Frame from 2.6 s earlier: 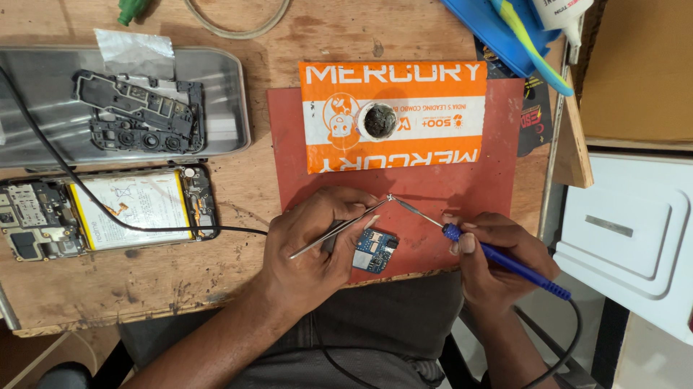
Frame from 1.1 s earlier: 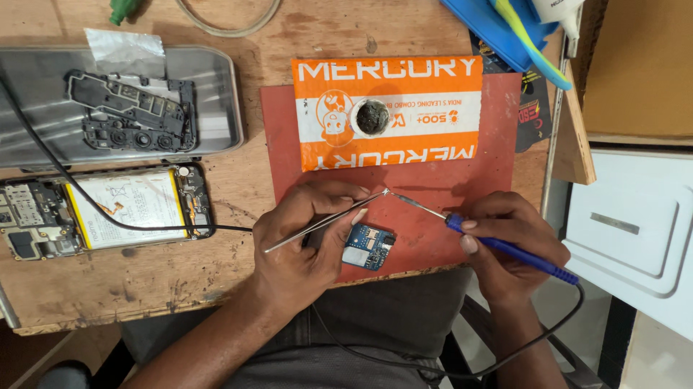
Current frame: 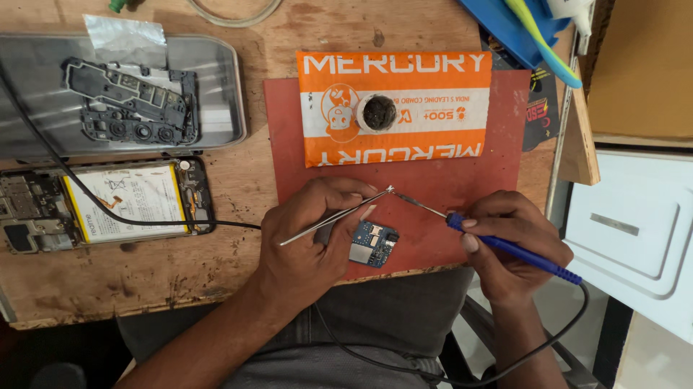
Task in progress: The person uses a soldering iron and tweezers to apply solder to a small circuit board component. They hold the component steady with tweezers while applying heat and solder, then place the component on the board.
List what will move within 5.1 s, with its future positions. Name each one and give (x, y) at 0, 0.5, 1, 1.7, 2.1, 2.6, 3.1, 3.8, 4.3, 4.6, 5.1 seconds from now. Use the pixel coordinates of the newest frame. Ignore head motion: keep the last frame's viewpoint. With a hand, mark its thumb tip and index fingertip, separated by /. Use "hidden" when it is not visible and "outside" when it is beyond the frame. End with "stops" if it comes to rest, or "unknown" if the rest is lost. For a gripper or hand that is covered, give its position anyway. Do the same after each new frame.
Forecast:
blue soldering iron: (488, 239) (491, 240) (512, 217) (521, 219) (533, 219) (522, 233) (519, 234) (520, 233) (515, 229) stops
right hand: (462, 231)/(470, 224) (465, 232)/(475, 225) (495, 200)/(494, 213) (505, 198)/(501, 214) (522, 196)/(512, 221) (508, 212)/(507, 229) (505, 214)/(504, 230) (505, 215)/(505, 229) (498, 208)/(499, 223) stops

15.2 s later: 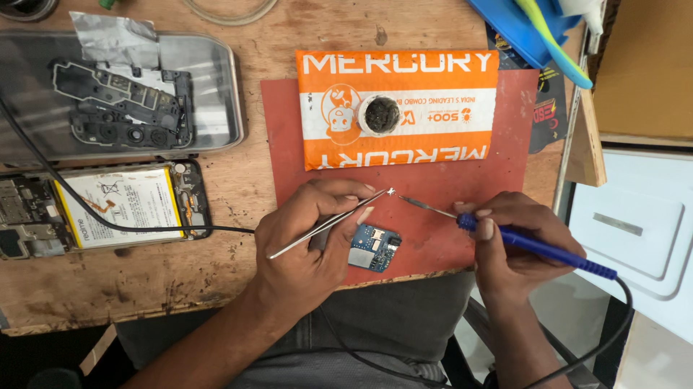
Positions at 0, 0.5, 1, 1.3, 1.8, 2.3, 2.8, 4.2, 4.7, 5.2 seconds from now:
blue soldering iron: (506, 236) (510, 238) (493, 244) (494, 242) (492, 242) (494, 240) (500, 229) (490, 234) stops
right hand: (485, 211)/(491, 218) (490, 221)/(497, 218) (475, 219)/(479, 223) (470, 222)/(477, 220) (468, 221)/(474, 218) (469, 215)/(476, 213) (479, 218)/(503, 208) (469, 218)/(482, 216) (467, 214)/(484, 215) (467, 213)/(484, 214)

